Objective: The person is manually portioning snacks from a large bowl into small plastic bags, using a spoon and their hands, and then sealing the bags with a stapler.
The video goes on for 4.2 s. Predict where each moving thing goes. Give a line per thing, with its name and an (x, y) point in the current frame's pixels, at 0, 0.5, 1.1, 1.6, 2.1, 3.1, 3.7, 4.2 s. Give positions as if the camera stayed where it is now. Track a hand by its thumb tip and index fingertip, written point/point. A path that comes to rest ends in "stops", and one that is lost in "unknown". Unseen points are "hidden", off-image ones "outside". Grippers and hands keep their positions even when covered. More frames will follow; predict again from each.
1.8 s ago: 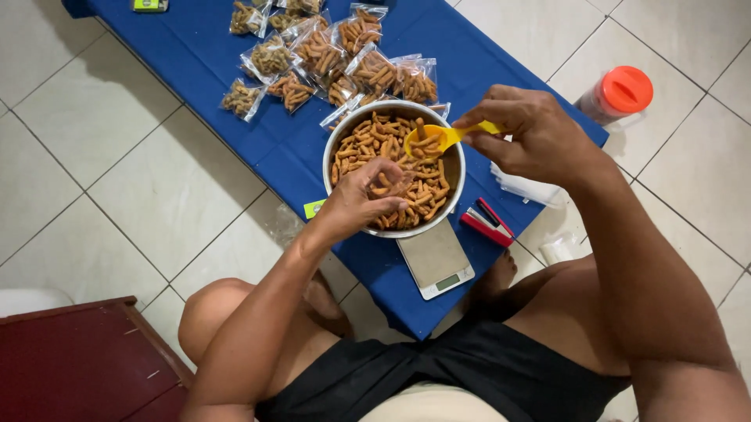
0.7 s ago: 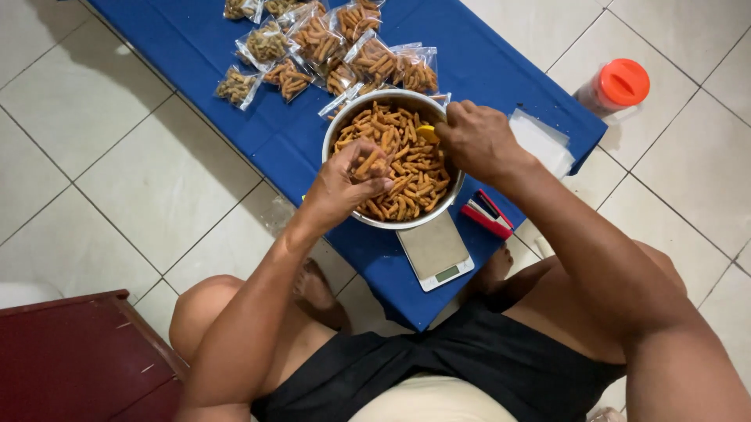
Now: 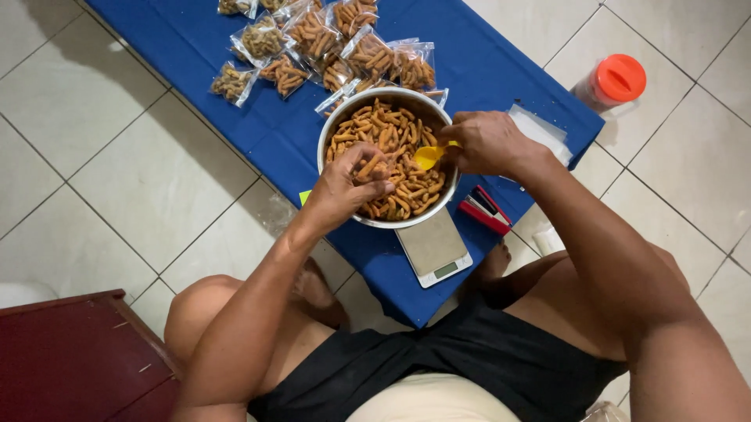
yellow plastic spoon: (437, 152) (427, 156) (421, 157) (421, 162) (436, 146) (451, 129) (441, 156) (476, 184)
small clear plastic bag of snack sticks: (372, 169) (374, 172) (350, 170) (355, 168) (363, 172) (400, 171) (390, 145) (398, 143)
left hand: (394, 182)/(388, 156) (394, 186)/(390, 158) (378, 187)/(368, 156) (383, 188)/(374, 155) (386, 192)/(378, 159) (421, 192)/(418, 162) (414, 177)/(412, 138) (424, 161)/(424, 136)
right hand: (443, 154)/(437, 149) (441, 157)/(436, 152) (434, 162)/(429, 154) (434, 163)/(427, 158) (446, 151)/(438, 142) (452, 114)/(458, 122) (447, 150)/(450, 146) (455, 128)/(447, 105)

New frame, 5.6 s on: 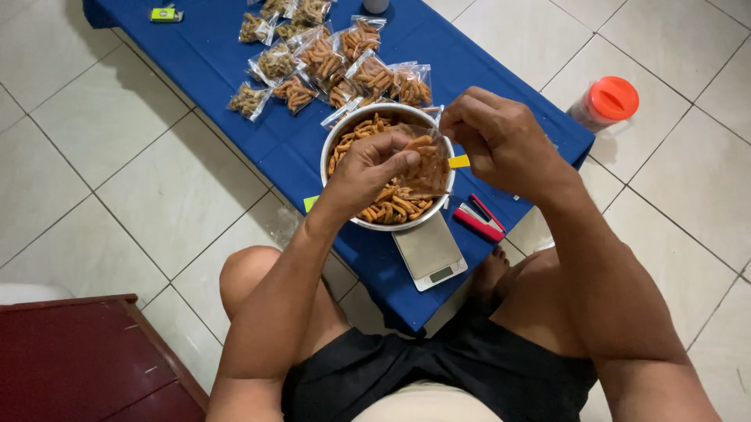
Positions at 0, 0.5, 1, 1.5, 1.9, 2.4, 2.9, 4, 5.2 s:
small clear plastic bag of snack sticks: (422, 162) (421, 158) (412, 147) (406, 144) (409, 151) (411, 159) (422, 139) (430, 116) (421, 161)
left hand: (421, 152)/(427, 148) (429, 186)/(429, 145) (426, 177)/(419, 131) (425, 172)/(419, 128) (425, 171)/(420, 133) (387, 127)/(422, 131) (425, 175)/(417, 130) (425, 143)/(415, 132) (435, 182)/(435, 147)
right hand: (454, 120)/(442, 134) (462, 118)/(447, 131) (454, 116)/(437, 129) (446, 117)/(431, 130) (441, 122)/(429, 137) (444, 117)/(431, 128) (483, 98)/(466, 111) (494, 93)/(479, 106) (444, 165)/(430, 144)

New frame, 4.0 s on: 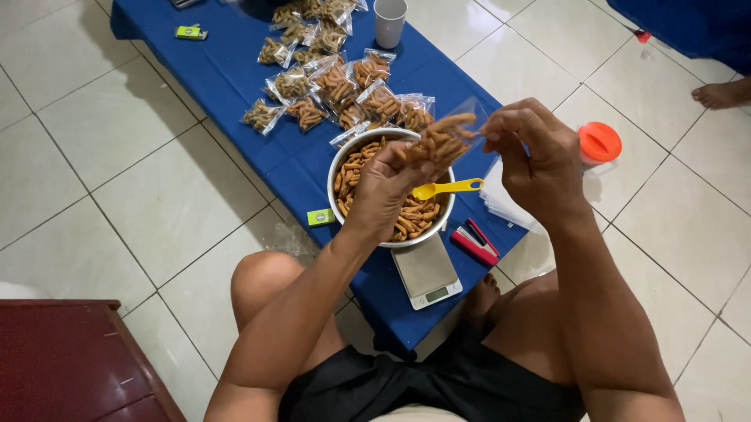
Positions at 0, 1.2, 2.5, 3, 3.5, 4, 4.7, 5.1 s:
small clear plastic bag of snack sticks: (441, 141) (431, 181) (431, 187) (432, 196) (422, 178) (420, 181) (428, 208) (439, 245)
left hand: (435, 165)/(426, 155) (442, 201)/(444, 170) (438, 206)/(437, 171) (432, 189)/(437, 172) (416, 161)/(426, 156) (401, 157)/(413, 167) (426, 181)/(425, 189) (439, 226)/(441, 232)
right hand: (500, 125)/(486, 134) (452, 185)/(441, 165) (450, 185)/(449, 180) (447, 185)/(453, 185) (450, 168)/(434, 129) (437, 162)/(437, 165) (430, 195)/(445, 191) (441, 234)/(439, 222)

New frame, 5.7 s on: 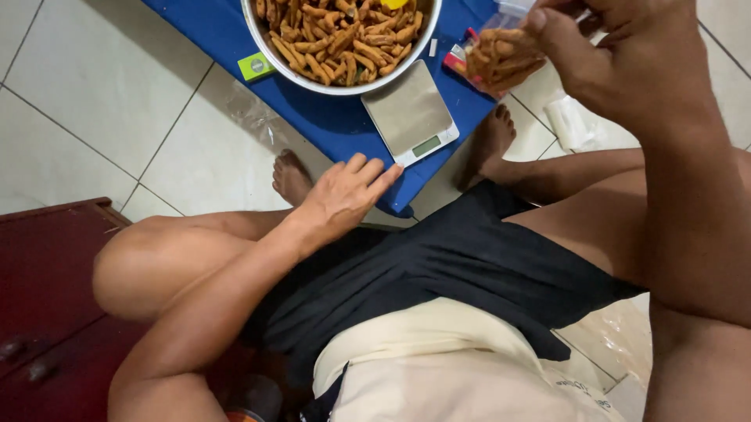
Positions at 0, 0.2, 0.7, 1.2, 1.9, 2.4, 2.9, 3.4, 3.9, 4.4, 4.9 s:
small clear plastic bag of snack sticks: (502, 59) (514, 53) (507, 52) (489, 50) (435, 115) (415, 112) (414, 112) (415, 111) (421, 106) stops
left hand: (367, 184)/(397, 165) (373, 181)/(399, 159) (375, 187)/(398, 162) (369, 126)/(369, 103) (366, 103)/(359, 82) (365, 105)/(358, 82) (355, 108)/(350, 81) (361, 113)/(356, 86) (351, 108)/(345, 81) (359, 109)/(354, 82) (359, 111)/(355, 84)
right hand: (545, 17)/(551, 21) outside/(552, 21) outside/(550, 18) (529, 14)/(532, 13) (469, 75)/(467, 89) (451, 83)/(450, 90) (462, 107)/(461, 89) (450, 108)/(465, 92) (472, 95)/(469, 91) (469, 98)/(468, 94) (466, 98)/(466, 95)

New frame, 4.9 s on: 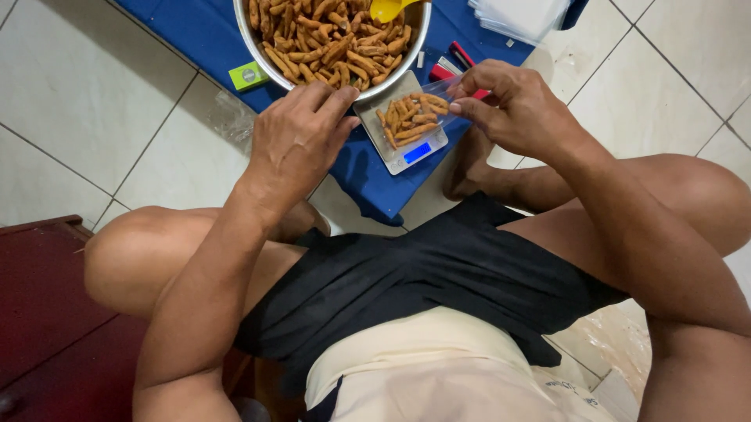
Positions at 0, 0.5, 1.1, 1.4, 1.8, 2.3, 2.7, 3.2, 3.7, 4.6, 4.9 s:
small clear plastic bag of snack sticks: (415, 116) (415, 119) (410, 117) (411, 116) (411, 116) (411, 116) (411, 116) (411, 116) (410, 116) (388, 37) outside
left hand: (353, 118)/(349, 92) (354, 119)/(350, 93) (352, 119)/(348, 92) (352, 119)/(348, 93) (354, 119)/(350, 93) (355, 121)/(351, 94) (356, 120)/(352, 94) (355, 119)/(351, 94) (354, 119)/(350, 92) (394, 40)/outside outside
right hand: (456, 105)/(455, 102) (452, 107)/(456, 107) (447, 114)/(447, 110) (459, 104)/(466, 82) (460, 102)/(463, 79) (455, 105)/(460, 81) (453, 107)/(457, 83) (451, 108)/(453, 83) (449, 107)/(450, 81) outside outside

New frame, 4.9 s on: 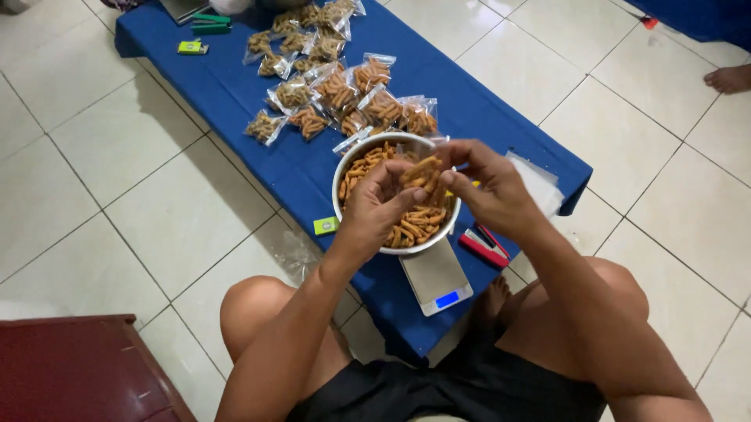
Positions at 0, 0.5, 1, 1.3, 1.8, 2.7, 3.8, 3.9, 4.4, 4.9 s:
small clear plastic bag of snack sticks: (424, 179) (427, 160) (426, 168) (425, 166) (418, 174) (421, 183) (413, 202) (412, 203) (408, 205) (403, 212)
left hand: (424, 191)/(420, 166) (425, 162)/(422, 150) (433, 163)/(430, 162) (418, 164)/(423, 163) (417, 174)/(419, 167) (416, 173)/(420, 171) (403, 178)/(405, 181) (403, 178)/(406, 182) (403, 182)/(399, 180) (390, 174)/(387, 184)
right hand: (441, 175)/(435, 150) (437, 156)/(432, 153) (436, 163)/(430, 159) (438, 155)/(432, 160) (418, 174)/(418, 165) (419, 173)/(417, 170) (419, 170)/(416, 178) (417, 170)/(415, 179) (408, 176)/(410, 184) (421, 163)/(416, 183)

